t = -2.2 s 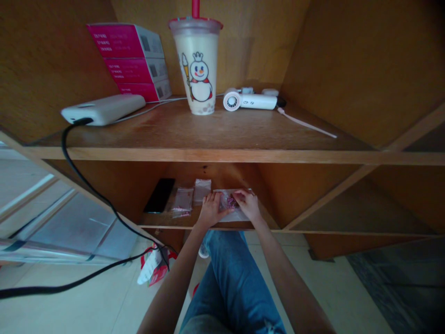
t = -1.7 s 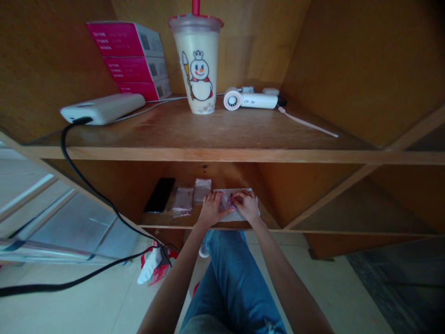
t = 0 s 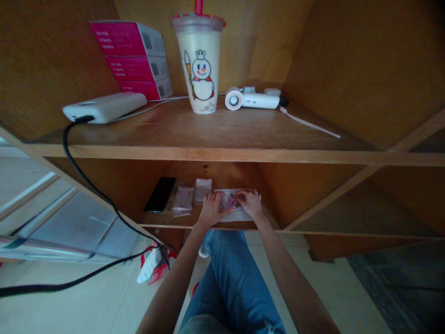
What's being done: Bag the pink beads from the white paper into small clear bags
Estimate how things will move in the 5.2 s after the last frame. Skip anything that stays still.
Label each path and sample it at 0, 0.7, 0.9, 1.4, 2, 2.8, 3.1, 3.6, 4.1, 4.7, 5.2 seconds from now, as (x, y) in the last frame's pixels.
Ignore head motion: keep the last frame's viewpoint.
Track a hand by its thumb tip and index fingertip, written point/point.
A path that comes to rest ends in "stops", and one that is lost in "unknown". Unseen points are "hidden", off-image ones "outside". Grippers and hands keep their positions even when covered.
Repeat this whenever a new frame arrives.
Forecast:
right hand: (238, 196)/(237, 196) (239, 195)/(237, 195) (238, 197)/(236, 195) (237, 198)/(237, 196) (238, 197)/(238, 197) (242, 199)/(240, 197) (242, 200)/(239, 198) (242, 200)/(238, 197) (242, 199)/(238, 196) (248, 192)/(246, 191) (230, 200)/(227, 199)

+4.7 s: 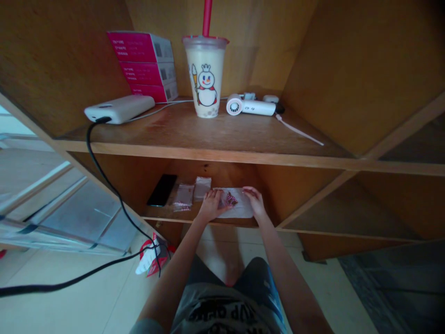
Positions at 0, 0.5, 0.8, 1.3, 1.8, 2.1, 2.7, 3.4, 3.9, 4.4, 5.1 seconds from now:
left hand: (232, 207)/(224, 194) (230, 207)/(223, 194) (229, 205)/(222, 193) (229, 205)/(222, 193) (228, 205)/(222, 193) (226, 205)/(222, 194) (225, 203)/(222, 192) (227, 204)/(221, 189) (217, 192)/(218, 194) stops
right hand: (245, 191)/(243, 190) (227, 198)/(225, 197) (233, 192)/(232, 192) (231, 193)/(231, 195) (229, 200)/(228, 202) (225, 199)/(223, 202) (221, 194)/(221, 198) (225, 196)/(223, 196) (232, 196)/(229, 191) (231, 194)/(231, 188) (230, 195)/(230, 192)

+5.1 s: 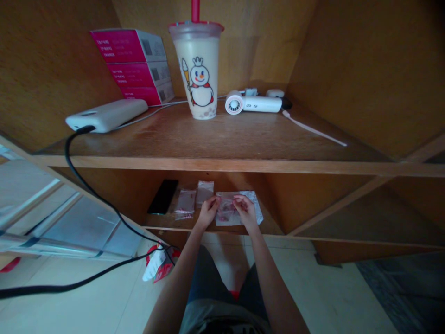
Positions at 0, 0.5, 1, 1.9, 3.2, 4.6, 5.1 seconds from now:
small clear zip bag: (226, 205) (226, 205) (225, 210) (225, 217) (226, 211) (189, 200) (191, 200)
left hand: (221, 199)/(222, 205) (221, 200)/(222, 206) (223, 202)/(222, 210) (226, 206)/(227, 206) (223, 202)/(225, 205) (186, 195)/(185, 196) (188, 197)/(184, 193)

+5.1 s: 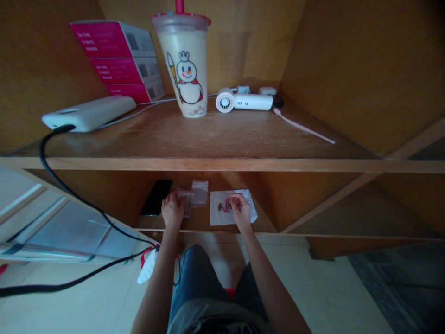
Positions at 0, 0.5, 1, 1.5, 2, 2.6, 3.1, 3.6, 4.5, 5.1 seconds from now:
small clear zip bag: (200, 192) (200, 192) (200, 192) (200, 192) (200, 192) (200, 192) (200, 192) (200, 192) (201, 196) (220, 199)
left hand: (182, 198)/(177, 193) (177, 192)/(175, 191) (191, 210)/(180, 199) (181, 206)/(182, 195) (186, 205)/(182, 197) (186, 204)/(182, 195) (187, 202)/(183, 194) (204, 206)/(203, 197) (204, 205)/(206, 202) (208, 193)/(208, 189)

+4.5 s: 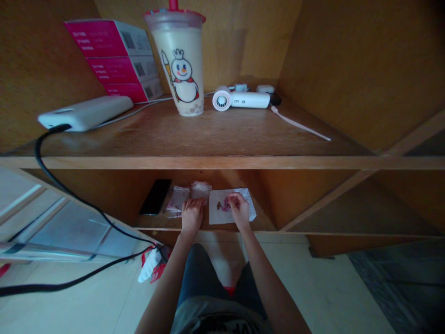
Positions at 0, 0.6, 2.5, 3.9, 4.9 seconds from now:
small clear zip bag: (200, 195) (219, 198) (218, 199) (219, 198) (217, 201)
left hand: (202, 204)/(205, 201) (207, 192)/(207, 188) (222, 201)/(216, 192) (222, 208)/(216, 189) (223, 210)/(215, 200)
right hand: (231, 198)/(228, 197) (231, 197)/(227, 199) (241, 192)/(234, 186) (229, 198)/(228, 199) (219, 201)/(218, 202)

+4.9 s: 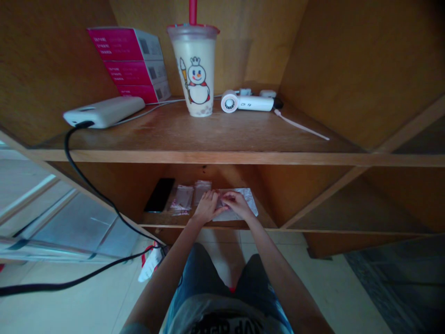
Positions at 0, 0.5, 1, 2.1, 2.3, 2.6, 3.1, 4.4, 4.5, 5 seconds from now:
right hand: (223, 199)/(222, 200) (227, 200)/(222, 201) (233, 199)/(232, 197) (231, 199)/(230, 199) (228, 201)/(227, 202) (229, 201)/(228, 201) (235, 197)/(234, 196) (230, 202)/(227, 203) (229, 203)/(227, 203) (234, 198)/(231, 197)

